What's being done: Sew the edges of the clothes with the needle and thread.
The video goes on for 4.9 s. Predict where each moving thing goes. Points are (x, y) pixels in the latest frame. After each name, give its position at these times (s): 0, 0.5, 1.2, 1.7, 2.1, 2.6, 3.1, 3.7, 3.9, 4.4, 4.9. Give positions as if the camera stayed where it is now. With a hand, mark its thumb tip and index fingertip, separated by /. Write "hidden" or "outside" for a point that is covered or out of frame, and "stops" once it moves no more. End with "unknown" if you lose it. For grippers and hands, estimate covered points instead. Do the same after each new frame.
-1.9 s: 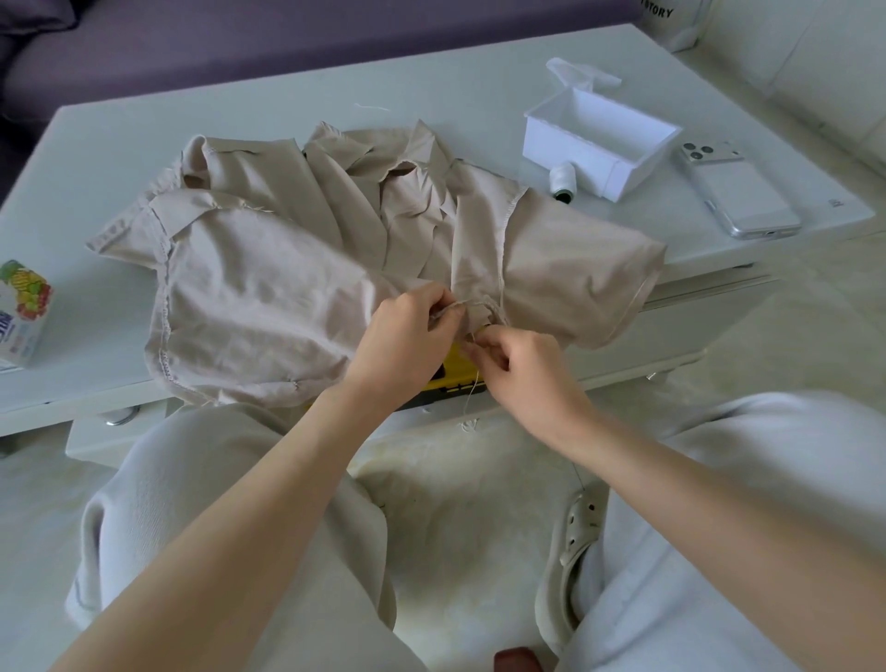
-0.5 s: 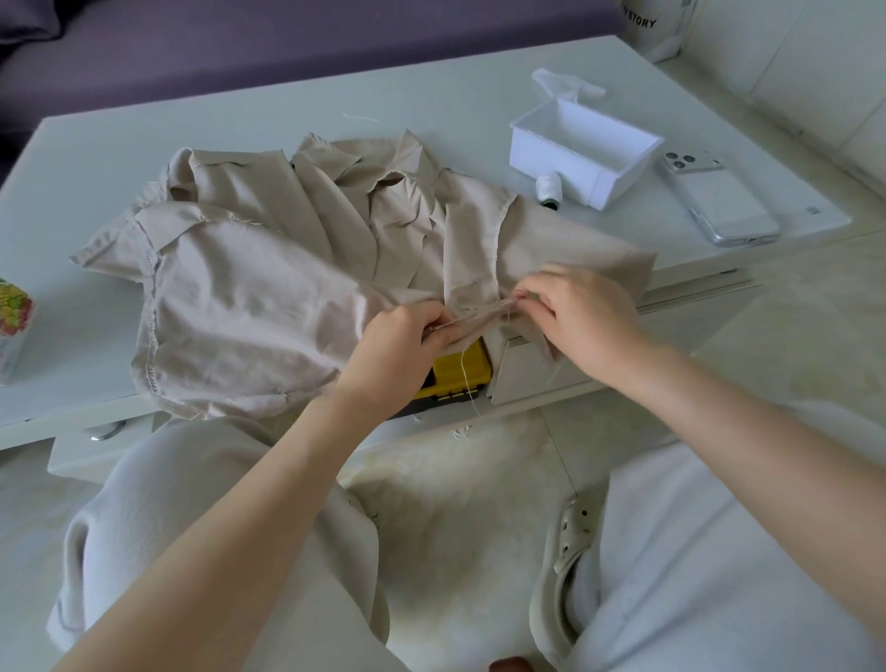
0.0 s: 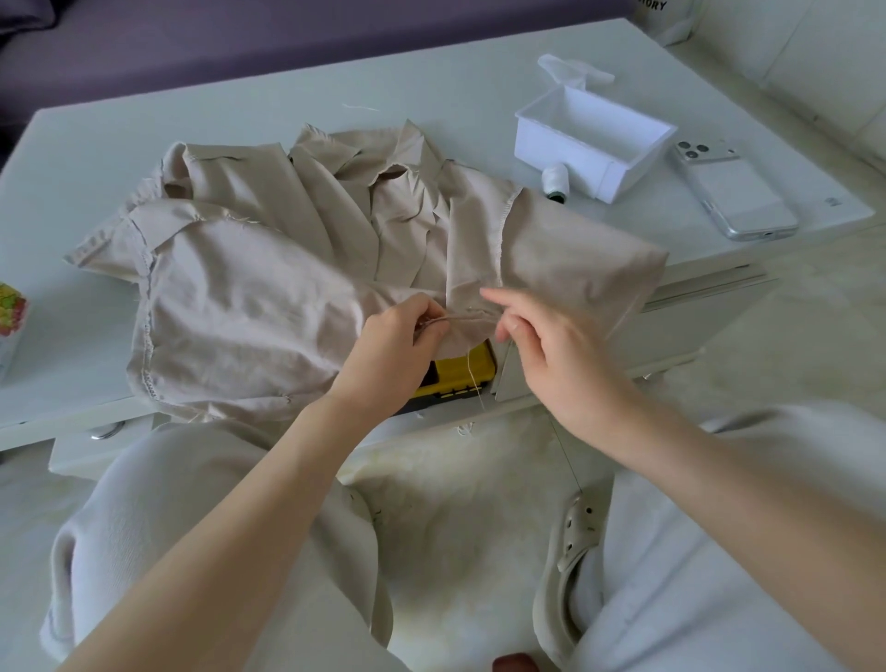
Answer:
sewing needle with white thread: (500, 326) (477, 353) (462, 317) (463, 315) (462, 307) (456, 392) (484, 438) (479, 381) (480, 309) (503, 275) (562, 277)
left hand: (440, 317)/(447, 323) (441, 316)/(450, 325) (455, 314)/(456, 316) (454, 299)/(452, 318) (446, 283)/(441, 308) (432, 278)/(426, 300) (432, 272)/(426, 289) (446, 287)/(447, 304) (471, 309)/(470, 315) (472, 342)/(459, 349) (539, 358)/(552, 363)
right hand: (517, 316)/(489, 292) (481, 353)/(480, 356) (467, 312)/(468, 325) (465, 314)/(464, 329) (475, 312)/(467, 346) (476, 396)/(456, 404) (495, 448)/(481, 423) (481, 383)/(472, 378) (485, 315)/(477, 301) (494, 266)/(484, 273) (567, 278)/(555, 282)

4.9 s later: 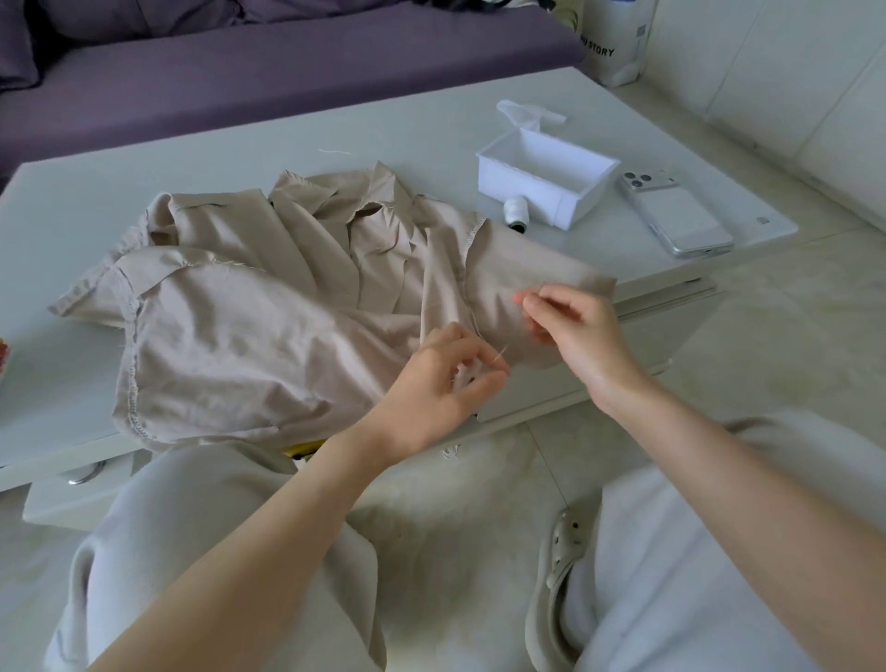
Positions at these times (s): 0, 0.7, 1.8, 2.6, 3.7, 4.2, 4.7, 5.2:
sewing needle with white thread: (521, 298) (554, 346) (503, 356) hidden (464, 351) (470, 356) (446, 358) (448, 357)
left hand: (503, 372)/(515, 376) (451, 245)/(473, 250) (458, 317)/(468, 340) (436, 425)/(437, 382) (382, 383)/(404, 386) (411, 383)/(405, 382) (400, 400)/(407, 403) (404, 405)/(410, 403)
right hand: (526, 298)/(515, 303) (607, 396)/(582, 377) (518, 323)/(516, 354) (462, 379)/(435, 354) (467, 349)/(453, 344) (469, 350)/(457, 335) (450, 359)/(420, 314) (449, 350)/(445, 353)

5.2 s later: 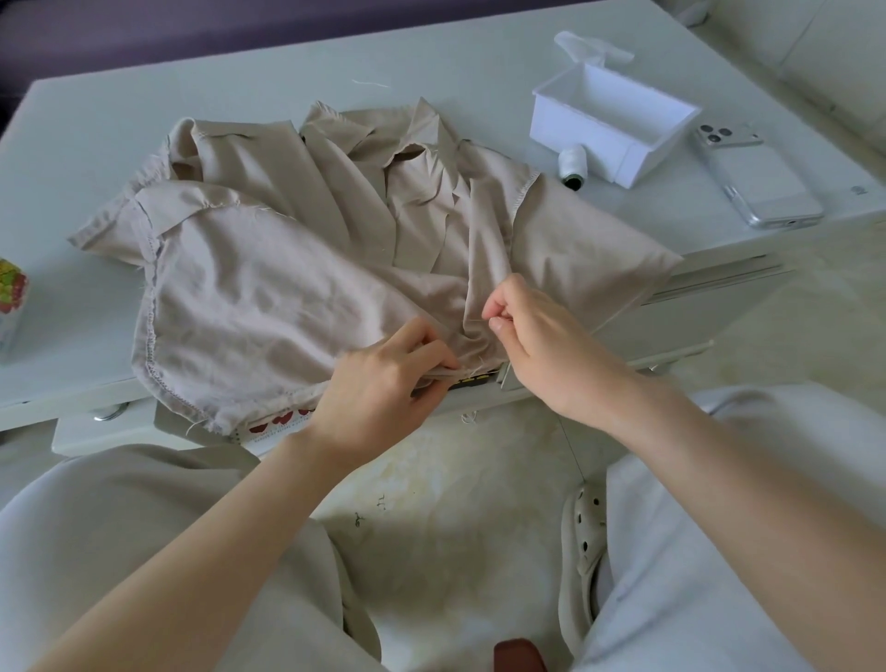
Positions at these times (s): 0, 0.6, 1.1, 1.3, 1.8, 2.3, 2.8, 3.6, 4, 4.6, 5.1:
sewing needle with white thread: (491, 323) (474, 348) (461, 344) (472, 341) (458, 350) (444, 340) (442, 357) (466, 486) (466, 427) (461, 367) (455, 475)
left hand: (440, 371)/(446, 369) (443, 361)/(447, 360) (444, 348)/(444, 347) (453, 358)/(450, 357) (449, 357)/(447, 356) (441, 353)/(445, 349) (433, 350)/(446, 350) (421, 328)/(433, 328) (433, 321)/(442, 325) (452, 339)/(452, 357) (446, 321)/(448, 343)
right hand: (493, 315)/(488, 318) (483, 343)/(482, 350) (474, 340)/(456, 348) (477, 320)/(454, 320) (465, 351)/(456, 353) (469, 321)/(457, 329) (470, 345)/(457, 361) (510, 462)/(480, 471) (471, 428)/(472, 427) (445, 369)/(439, 371) (453, 454)/(452, 449)

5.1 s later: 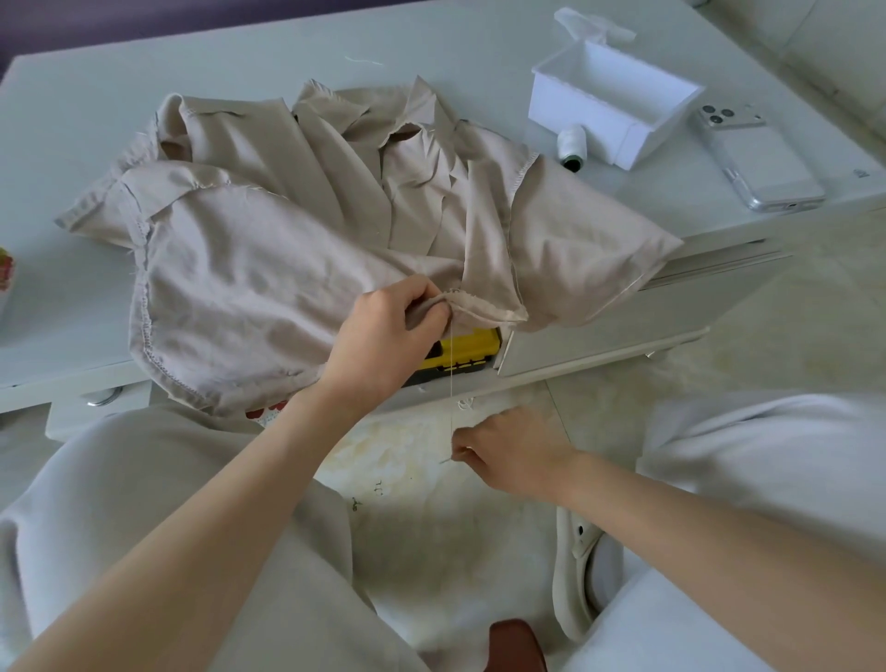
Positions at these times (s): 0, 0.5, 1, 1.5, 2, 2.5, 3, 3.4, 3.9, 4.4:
sewing needle with white thread: (450, 459) (473, 486) (453, 374) (504, 295) (500, 300) (461, 343) (454, 340) (451, 331) (442, 314) (417, 282)
left hand: (441, 303)/(442, 326) (431, 296)/(433, 314) (424, 296)/(425, 316) (430, 325)/(430, 344) (426, 323)/(427, 332) (424, 316)/(421, 327) (423, 317)/(422, 327) (442, 329)/(445, 335) (429, 312)/(435, 322) (420, 288)/(425, 310)
right hand: (447, 438)/(448, 433) (472, 474)/(487, 477) (451, 369)/(467, 367) (495, 289)/(525, 316) (511, 290)/(482, 281) (479, 347)/(478, 349) (469, 348)/(469, 346) (457, 336)/(459, 336) (448, 319)/(455, 323) (441, 340)/(438, 354)

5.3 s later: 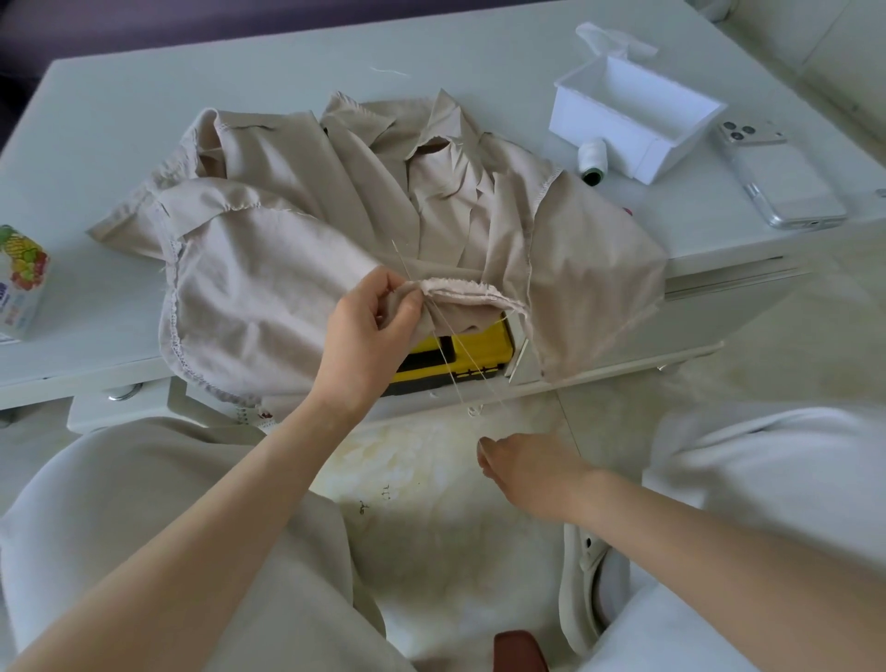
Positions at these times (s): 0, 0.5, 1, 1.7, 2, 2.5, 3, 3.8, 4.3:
beige shirt: (397, 252) (397, 255) (393, 257) (386, 261) stops
sewing needle with white thread: (399, 258) (417, 286) (457, 304) (505, 290) (485, 292) (468, 265) (489, 286) (556, 307) (539, 304)
left hand: (415, 291)/(409, 315) (424, 300)/(413, 327) (451, 339)/(453, 341) (479, 359)/(474, 346) (478, 339)/(478, 349) (453, 313)/(460, 332) (458, 342)/(462, 359) (395, 296)/(416, 315) (406, 309)/(416, 333)
right hand: (492, 457)/(489, 451) (495, 345)/(484, 326) (455, 309)/(454, 317) (496, 282)/(488, 299) (478, 286)/(470, 299) (540, 376)/(541, 339) (479, 277)/(444, 280) (600, 297)/(570, 306) (570, 280)/(540, 288)

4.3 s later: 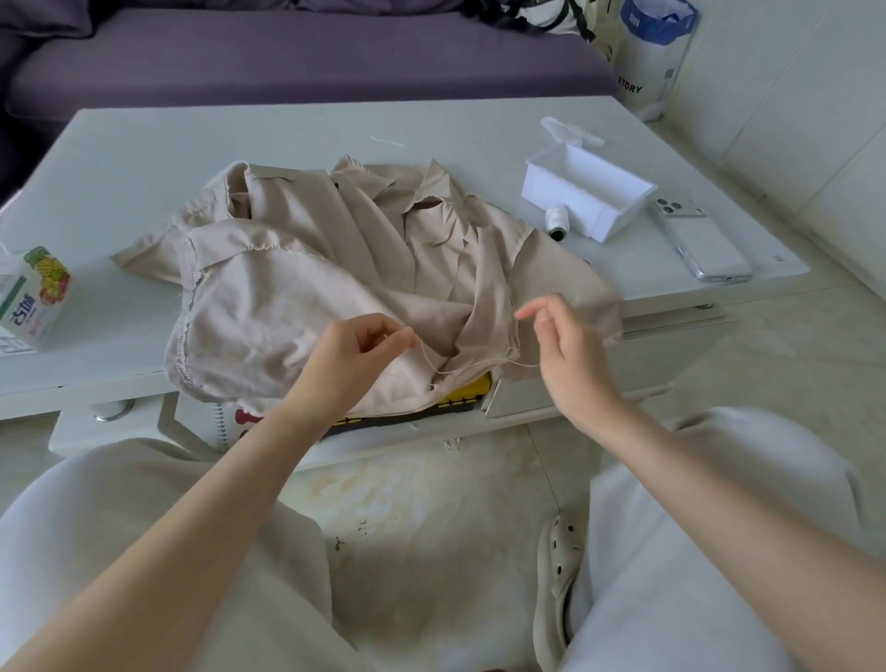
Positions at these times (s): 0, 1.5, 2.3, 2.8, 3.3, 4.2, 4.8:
sewing needle with white thread: (518, 330) (463, 359) (467, 370) (468, 375) (465, 381) (443, 378) (456, 368)
left hand: (410, 328)/(418, 348) (441, 384)/(423, 368) (438, 379)/(436, 380) (429, 405)/(433, 410) (431, 403)/(435, 415) (425, 381)/(438, 382) (447, 378)/(455, 378)
right hand: (543, 310)/(519, 316) (446, 361)/(472, 375) (456, 372)/(468, 379) (478, 359)/(470, 364) (471, 382)/(468, 390) (455, 378)/(447, 382) (456, 365)/(467, 333)

